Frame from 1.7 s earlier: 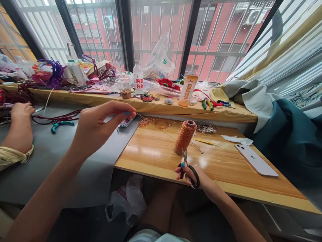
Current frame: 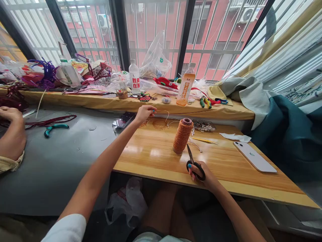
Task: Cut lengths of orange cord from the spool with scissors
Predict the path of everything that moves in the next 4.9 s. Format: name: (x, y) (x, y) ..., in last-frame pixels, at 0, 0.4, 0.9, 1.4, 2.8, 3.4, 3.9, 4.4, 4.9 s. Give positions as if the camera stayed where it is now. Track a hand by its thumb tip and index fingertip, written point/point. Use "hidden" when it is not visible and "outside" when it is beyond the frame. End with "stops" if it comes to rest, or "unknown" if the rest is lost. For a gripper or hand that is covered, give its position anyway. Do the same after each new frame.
spool of orange cord: (183, 136) (183, 136) (183, 136) (183, 136) (183, 136) (178, 139) (179, 141) (179, 141) (174, 138)
length of orange cord: (162, 116) (161, 121) (161, 124) (161, 123) hidden hidden hidden hidden hidden
left hand: (153, 112)/(157, 110) (155, 116)/(157, 115) (157, 125)/(156, 125) (159, 117)/(160, 119) (175, 148)/(175, 142) (173, 146)/(175, 136) (170, 144)/(170, 139) (169, 136)/(172, 130) (168, 140)/(171, 138)

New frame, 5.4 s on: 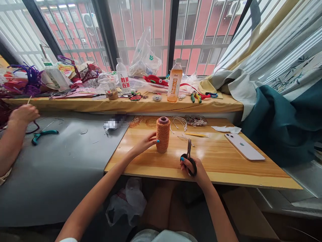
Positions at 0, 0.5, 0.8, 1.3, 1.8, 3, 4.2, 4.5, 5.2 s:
black-handled scissors: (188, 159) (187, 159) (187, 158) (199, 153) (198, 155) (161, 155) (157, 140) (163, 136) (154, 165)
spool of orange cord: (163, 134) (163, 132) (169, 134) (181, 149) (178, 151) (149, 149) (152, 159) (152, 159) (144, 162)
length of orange cord: hidden hidden hidden hidden hidden (144, 111) (143, 108) (149, 110) (151, 120)
left hand: (160, 142)/(163, 133) (166, 148)/(164, 133) (160, 144)/(161, 130) (171, 158)/(173, 147) (166, 144)/(168, 144) (149, 75)/(149, 79) (142, 73)/(142, 76) (145, 88)/(144, 90) (144, 114)/(145, 115)
right hand: (181, 157)/(181, 165) (179, 158)/(181, 166) (180, 156)/(180, 162) (186, 149)/(188, 144) (183, 151)/(188, 145) (172, 159)/(162, 148) (154, 148)/(165, 143) (158, 140)/(170, 142) (154, 170)/(157, 159)

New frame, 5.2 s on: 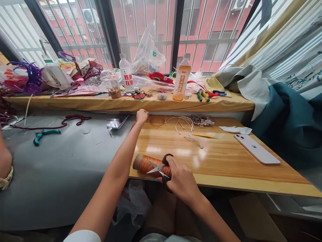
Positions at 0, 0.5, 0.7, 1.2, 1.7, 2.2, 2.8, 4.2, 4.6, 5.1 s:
black-handled scissors: (162, 169) (162, 169) (169, 164) (197, 146) (209, 135) (189, 164) hidden (178, 164) (179, 160) (183, 172)
spool of orange cord: (152, 166) (153, 166) (158, 161) (170, 148) (169, 144) (173, 150) (187, 145) stops
length of orange cord: hidden hidden hidden hidden hidden hidden (162, 169) (151, 171) (149, 168) (157, 121)
left hand: (149, 113)/(150, 114) (149, 122)/(148, 126) (148, 148)/(153, 149) (162, 159)/(159, 144) (170, 167)/(168, 148) (163, 162)/(168, 151) (156, 160)/(162, 162) (136, 166)/(142, 165) (136, 165)/(142, 166) (151, 116)/(154, 119)
right hand: (162, 174)/(165, 162) (167, 175)/(165, 160) (167, 170)/(170, 157) (186, 147)/(191, 138) (193, 132)/(193, 123) (176, 163)/(182, 152) unknown

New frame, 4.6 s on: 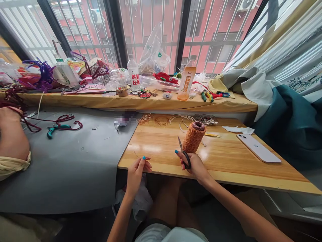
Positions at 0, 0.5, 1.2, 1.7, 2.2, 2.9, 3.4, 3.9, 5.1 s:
black-handled scissors: (184, 155) (188, 166) (189, 169) (179, 167) (196, 173) (185, 161) (192, 156) (175, 147) (176, 160)
length of orange cord: (157, 161) (163, 119) (164, 120) hidden hidden hidden hidden hidden hidden
length of orange cord: hidden hidden hidden hidden (172, 137) (150, 130) (138, 133) (137, 145) (134, 151)
left hand: (144, 158)/(149, 159) (157, 114)/(160, 117) (176, 136)/(181, 133) (180, 139)/(185, 141) (161, 132)/(166, 135) (127, 117)/(129, 114) (104, 124)/(106, 121) (106, 141)/(109, 139) (96, 147)/(100, 144)
right hand: (177, 151)/(180, 164) (180, 165)/(186, 174) (181, 170)/(187, 177) (173, 170)/(175, 167) (194, 179)/(198, 177) (175, 159)/(171, 164) (188, 149)/(178, 156) (169, 141)/(165, 150) (168, 158)/(171, 166)

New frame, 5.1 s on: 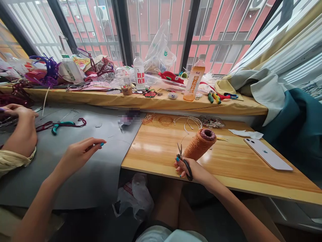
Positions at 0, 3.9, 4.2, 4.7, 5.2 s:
black-handled scissors: (182, 163) (159, 149) (159, 147) (162, 152) (164, 162)
length of orange cord: (138, 151) (155, 107) (154, 107) (155, 100) (165, 116)
left hand: (101, 146)/(104, 142) (137, 89)/(139, 84) (137, 89)/(136, 85) (140, 91)/(142, 87) (161, 108)/(163, 109)
right hand: (174, 160)/(176, 169) (164, 141)/(148, 159) (161, 140)/(154, 158) (158, 148)/(160, 166) (157, 163)/(164, 172)

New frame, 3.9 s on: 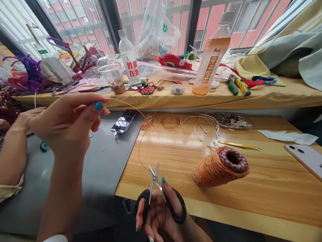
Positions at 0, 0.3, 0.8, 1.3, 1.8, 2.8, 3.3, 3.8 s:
black-handled scissors: (157, 192) (157, 188) (163, 194) (168, 203) (168, 201) (169, 199) stops
length of orange cord: (143, 131) (143, 127) (145, 112) (168, 119) (168, 124) (182, 130) (178, 127) (174, 123)
left hand: (102, 103)/(101, 94) (104, 102)/(102, 95) (117, 101)/(118, 95) (162, 110)/(164, 110) (150, 111)/(151, 110) (174, 132)/(175, 127) (174, 132)/(172, 128) (175, 131)/(174, 125)
right hand: (166, 175)/(140, 214) (161, 174)/(150, 211) (155, 190)/(161, 219) (157, 211)/(168, 219) (158, 214)/(170, 220) (160, 209)/(168, 217) stops

